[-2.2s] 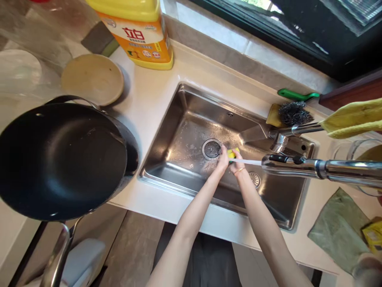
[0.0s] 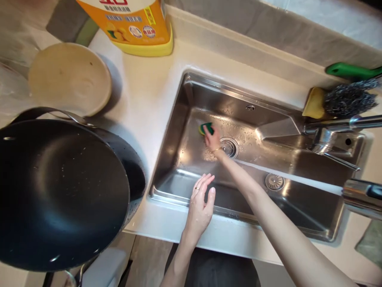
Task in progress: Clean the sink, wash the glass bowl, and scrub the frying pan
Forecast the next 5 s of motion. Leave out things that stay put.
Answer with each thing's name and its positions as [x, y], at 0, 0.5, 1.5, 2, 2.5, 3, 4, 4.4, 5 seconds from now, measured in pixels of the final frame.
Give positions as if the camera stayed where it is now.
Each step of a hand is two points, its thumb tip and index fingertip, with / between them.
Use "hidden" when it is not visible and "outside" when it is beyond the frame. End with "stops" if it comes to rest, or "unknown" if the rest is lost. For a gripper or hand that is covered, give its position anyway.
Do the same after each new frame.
green and yellow sponge: [207, 128] [213, 121] [185, 155] [223, 163] [278, 174] [276, 176] stops
chrome pull-out faucet spray head: [363, 197] [363, 197] [363, 197] outside [256, 165] [248, 167] [239, 162] [244, 182] [257, 196]
left hand: [213, 190]/[216, 178] [212, 189]/[215, 177] [208, 188]/[212, 177] outside [269, 174]/[268, 167] [238, 166]/[240, 160] [192, 210]/[189, 192] [176, 209]/[168, 189] [185, 202]/[184, 183]
right hand: [206, 138]/[205, 129] [218, 126]/[214, 119] [188, 161]/[179, 157] unknown

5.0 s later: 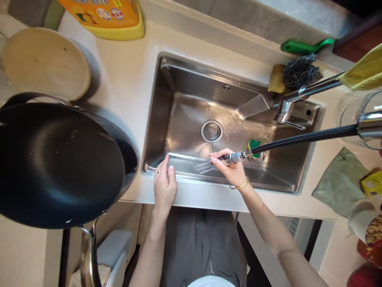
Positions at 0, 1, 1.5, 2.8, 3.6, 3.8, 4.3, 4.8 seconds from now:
chrome pull-out faucet spray head: [230, 159] [250, 153] [229, 130] [259, 99] [259, 109] [253, 110] [274, 138] [318, 150]
left hand: [172, 168]/[170, 155] [196, 171]/[195, 164] [204, 174]/[203, 172] [194, 106]/[202, 102] [232, 119]/[241, 117] [237, 121]/[248, 121] [250, 129]/[260, 130] [266, 142]/[275, 144]
right hand: [213, 159]/[217, 159] [236, 152]/[238, 153] [216, 124]/[218, 126] [251, 90]/[252, 93] [262, 111]/[263, 109] [262, 113]/[261, 110] [285, 142]/[285, 140] [316, 147]/[317, 148]

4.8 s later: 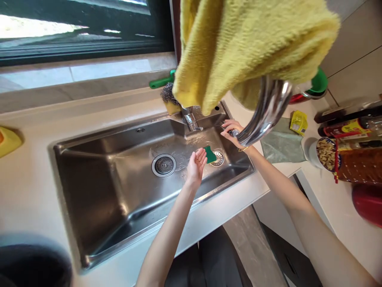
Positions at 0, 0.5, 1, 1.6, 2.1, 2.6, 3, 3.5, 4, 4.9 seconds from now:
chrome pull-out faucet spray head: [233, 132] [232, 119] [243, 127] [242, 131] [244, 138] [242, 132] [236, 127] [249, 137] [245, 140] [240, 154]
left hand: [194, 153]/[204, 148] [194, 156]/[203, 151] [196, 156]/[203, 151] [198, 160]/[206, 155] [222, 122]/[221, 112] [219, 124]/[227, 125] [208, 146]/[219, 144] [210, 163]/[215, 162] [197, 167]/[203, 165] [178, 171]/[185, 166]
right hand: [222, 136]/[225, 134] [222, 115]/[224, 116] [231, 129]/[234, 129] [231, 134]/[233, 133] [232, 141]/[234, 142] [231, 135]/[233, 136] [225, 128]/[228, 130] [238, 141]/[240, 141] [233, 142]/[236, 143] [226, 159]/[231, 160]

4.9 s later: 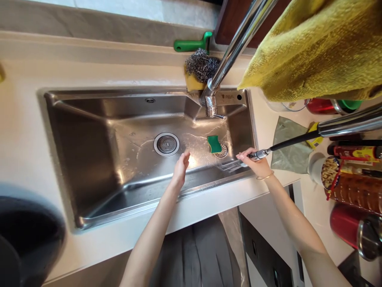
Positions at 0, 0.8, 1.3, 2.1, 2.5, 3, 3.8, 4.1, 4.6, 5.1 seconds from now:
chrome pull-out faucet spray head: [255, 155] [233, 166] [218, 171] [252, 146] [222, 149] [217, 163] [210, 172] [191, 165] [182, 157] [153, 150]
left hand: [183, 155]/[190, 151] [173, 165]/[181, 159] [184, 185]/[183, 187] [209, 186]/[207, 183] [196, 183]/[193, 185] [177, 159]/[188, 158] [163, 205]/[157, 195] [138, 199]/[135, 199] [136, 157]/[152, 156] [87, 194]/[101, 181]
right hand: [240, 157]/[243, 158] [217, 165]/[220, 168] [205, 169]/[207, 172] [240, 144]/[241, 144] [210, 145]/[212, 147] [206, 159]/[208, 161] [198, 169]/[200, 171] [176, 160]/[180, 161] [167, 152]/[171, 152] [134, 143]/[142, 143]

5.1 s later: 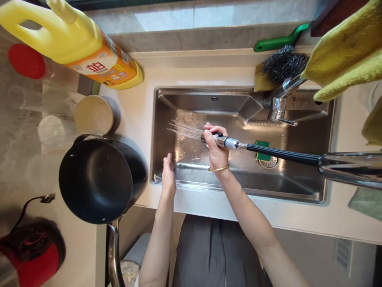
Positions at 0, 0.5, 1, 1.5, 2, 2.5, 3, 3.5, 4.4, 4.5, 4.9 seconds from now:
chrome pull-out faucet spray head: [219, 140] [209, 142] [216, 122] [273, 142] [312, 161] [349, 143] [355, 152] [325, 189] [213, 164] [211, 163] [208, 164]
left hand: [164, 159]/[170, 154] [165, 173]/[169, 166] [177, 167]/[179, 161] [207, 175]/[202, 165] [209, 176]/[205, 167] [210, 176]/[205, 167] [211, 178]/[204, 168] [211, 177]/[205, 167] [157, 175]/[162, 164] [158, 173]/[164, 164] [161, 177]/[167, 170]
right hand: [208, 132]/[212, 133] [194, 135]/[199, 134] [203, 114]/[207, 114] [263, 135]/[265, 135] [295, 155]/[296, 155] [320, 142]/[324, 139] [328, 150]/[329, 147] [299, 190]/[301, 188] [198, 162]/[201, 160] [197, 161]/[199, 160] [193, 164]/[196, 163]

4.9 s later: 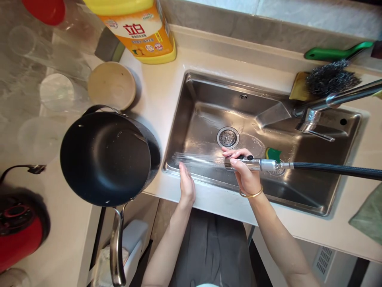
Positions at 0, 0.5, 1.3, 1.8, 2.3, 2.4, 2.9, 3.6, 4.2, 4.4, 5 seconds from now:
chrome pull-out faucet spray head: [249, 163] [246, 164] [283, 154] [329, 158] [341, 166] [341, 165] [330, 166] [326, 155] [318, 157] [318, 157] [324, 171]
left hand: [179, 167]/[181, 161] [173, 176]/[174, 167] [246, 140]/[246, 136] [266, 145]/[262, 136] [267, 147]/[260, 141] [267, 147]/[260, 141] [263, 150]/[253, 138] [296, 157]/[286, 136] [272, 149]/[279, 141] [268, 143]/[277, 137] [350, 175]/[365, 154]
right hand: [232, 161]/[234, 159] [229, 160]/[232, 160] [270, 145]/[273, 144] [316, 147]/[323, 149] [344, 150]/[349, 155] [343, 150]/[348, 152] [324, 149]/[321, 152] [314, 144]/[310, 145] [326, 174]/[319, 156] [296, 155]/[289, 148] [306, 173]/[316, 158]

